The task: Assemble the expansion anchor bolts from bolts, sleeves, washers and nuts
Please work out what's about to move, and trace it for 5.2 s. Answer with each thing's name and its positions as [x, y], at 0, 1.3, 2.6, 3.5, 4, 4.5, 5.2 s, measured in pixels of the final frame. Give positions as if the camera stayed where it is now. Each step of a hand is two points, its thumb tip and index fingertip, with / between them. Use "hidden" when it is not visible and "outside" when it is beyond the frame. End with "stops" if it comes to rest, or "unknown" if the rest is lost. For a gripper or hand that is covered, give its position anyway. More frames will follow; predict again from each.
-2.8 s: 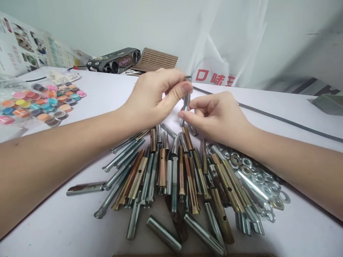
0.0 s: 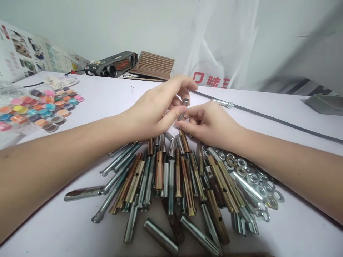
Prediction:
silver anchor bolt: [181, 117] [181, 110] [181, 113] [180, 110] [180, 110] [181, 110] [183, 112]
silver expansion sleeve: [185, 105] [180, 114] [181, 115] stops
silver flat washer: hidden [209, 133] [181, 104] [180, 110] [180, 110] stops
silver spring washer: hidden hidden hidden [221, 134] [223, 139] [199, 114] [183, 104]
left hand: [187, 110]/[196, 90] [181, 124]/[180, 119] [184, 125]/[180, 122] [182, 126]/[181, 123] [181, 126]/[180, 123] [182, 126]/[180, 123] [184, 126]/[183, 122]
right hand: [177, 124]/[192, 130] [212, 140]/[227, 138] [179, 99]/[200, 112] [220, 131]/[231, 121] [223, 132]/[234, 119] [201, 113]/[227, 107] [184, 105]/[208, 101]

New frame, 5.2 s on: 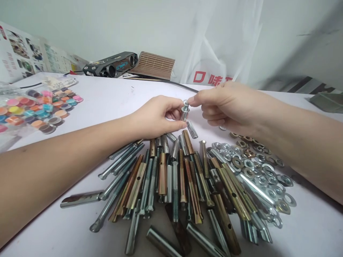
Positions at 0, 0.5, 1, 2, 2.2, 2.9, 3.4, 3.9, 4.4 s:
silver spring washer: [186, 103] [184, 109] [183, 108] [184, 108] [184, 109] [183, 109] [183, 109] [183, 110] [183, 113]
silver hex nut: hidden hidden hidden [188, 101] [187, 103] [187, 104] [183, 104] [183, 106] [182, 109]
right hand: [187, 104]/[211, 99] [196, 111]/[223, 113] [227, 133]/[244, 119] [191, 110]/[189, 109] [189, 113]/[184, 109] [182, 118]/[182, 108] [195, 97]/[189, 101] [191, 106]/[179, 102] [198, 100]/[190, 115]

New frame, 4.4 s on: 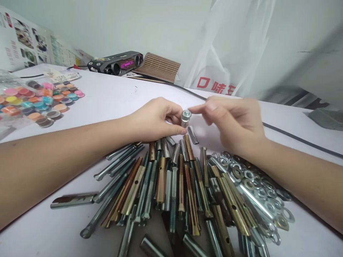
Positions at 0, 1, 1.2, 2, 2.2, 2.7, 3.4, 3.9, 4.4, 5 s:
silver anchor bolt: [185, 119] [186, 118] [186, 118] [192, 106] [192, 106] [196, 111] [260, 109] [232, 113] [207, 101] [206, 99]
silver expansion sleeve: [184, 123] [185, 121] [185, 122] [189, 106] [190, 106] [193, 110] [260, 112] [232, 114] [204, 102] [204, 98]
silver flat washer: [185, 119] [186, 116] [186, 117] [197, 106] [199, 107] [202, 112] hidden hidden hidden hidden
silver spring washer: [186, 117] [186, 114] [186, 115] [198, 106] [199, 107] hidden hidden hidden hidden hidden
silver hex nut: [186, 114] [186, 111] [187, 113] [201, 106] [202, 106] [205, 112] hidden hidden hidden hidden
left hand: [187, 132]/[185, 129] [189, 132]/[184, 130] [189, 132]/[184, 130] [182, 108]/[184, 109] [182, 108]/[184, 106] [185, 109]/[186, 108] [184, 94]/[180, 114] [182, 92]/[178, 117] [188, 100]/[179, 120] [187, 101]/[179, 121]
right hand: [205, 106]/[194, 121] [198, 109]/[192, 114] [199, 111]/[195, 123] [197, 111]/[194, 103] [199, 107]/[194, 109] [196, 113]/[191, 113] [242, 100]/[263, 103] [221, 107]/[246, 111] [210, 105]/[210, 105] [210, 102]/[211, 99]

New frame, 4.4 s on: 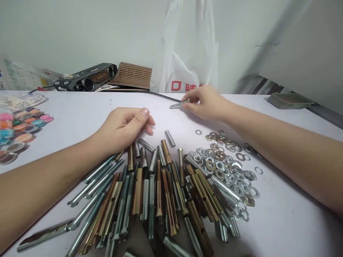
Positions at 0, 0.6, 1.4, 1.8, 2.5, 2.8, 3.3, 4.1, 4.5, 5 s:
brass anchor bolt: [181, 167] [181, 167] [181, 167] [181, 167] [181, 167] [181, 167] [181, 167] [181, 167] [182, 169] [154, 134]
brass expansion sleeve: [166, 153] [166, 153] [166, 153] [166, 153] [166, 153] [166, 153] [163, 152] [158, 140] [158, 142] [154, 145]
left hand: [154, 110]/[154, 128] [154, 111]/[154, 129] [143, 117]/[140, 133] [147, 114]/[143, 131] [157, 130]/[155, 123] [158, 140]/[166, 129] [154, 150]/[157, 145] [158, 130]/[157, 117] [158, 131]/[159, 120] [160, 135]/[163, 118]
right hand: [183, 107]/[183, 107] [182, 105]/[183, 102] [184, 107]/[181, 100] [183, 107]/[181, 98] [184, 107]/[180, 97] [184, 108]/[179, 99] [183, 111]/[178, 104] [168, 140]/[193, 139] [168, 161]/[196, 147] [160, 127]/[163, 130]

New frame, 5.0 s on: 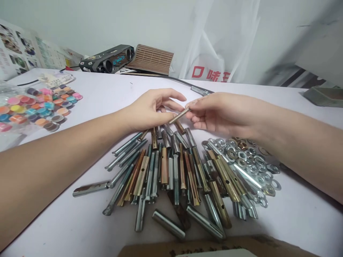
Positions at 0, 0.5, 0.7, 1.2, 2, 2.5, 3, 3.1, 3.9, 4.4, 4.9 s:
brass anchor bolt: [180, 116] [169, 89] [168, 93] [173, 97] [176, 99] [176, 99] [176, 98] [176, 98] [164, 104] [170, 97] [173, 99]
brass expansion sleeve: [180, 127] [180, 127] [180, 127] [176, 124] [195, 72] [184, 76] [176, 94] [177, 95] [164, 104] [170, 101] [174, 102]
metal flat washer: hidden hidden hidden hidden hidden hidden hidden hidden [236, 128] [180, 97] [172, 94]
left hand: [184, 118]/[187, 102] [178, 84]/[177, 92] [174, 92]/[173, 98] [178, 109]/[176, 110] [179, 114]/[177, 112] [180, 114]/[178, 112] [180, 114]/[179, 111] [180, 114]/[179, 111] [182, 109]/[179, 109] [193, 107]/[173, 117] [192, 109]/[174, 118]
right hand: [185, 110]/[188, 112] [182, 105]/[179, 108] [184, 121]/[182, 121] [178, 130]/[189, 136] [189, 86]/[195, 96] [179, 90]/[181, 93] [190, 80]/[191, 85] [199, 75]/[202, 85] [237, 129]/[242, 123] [180, 98]/[214, 102] [173, 96]/[201, 100]

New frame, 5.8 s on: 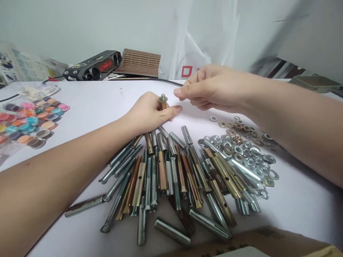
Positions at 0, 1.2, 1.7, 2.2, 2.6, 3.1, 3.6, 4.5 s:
thin spring washer: hidden hidden hidden [236, 135] [182, 98] [162, 98] stops
left hand: [183, 109]/[165, 122] [183, 110]/[173, 122] [183, 110]/[173, 121] [180, 111]/[172, 121] [179, 112]/[168, 123] [178, 112]/[166, 122] [179, 113]/[164, 123] [176, 113]/[174, 115]
right hand: [173, 101]/[205, 96] [237, 132]/[256, 116] [259, 120]/[260, 117] [227, 120]/[242, 111] [186, 100]/[208, 102] [166, 98]/[190, 96] [182, 100]/[200, 102] [211, 120]/[221, 107]

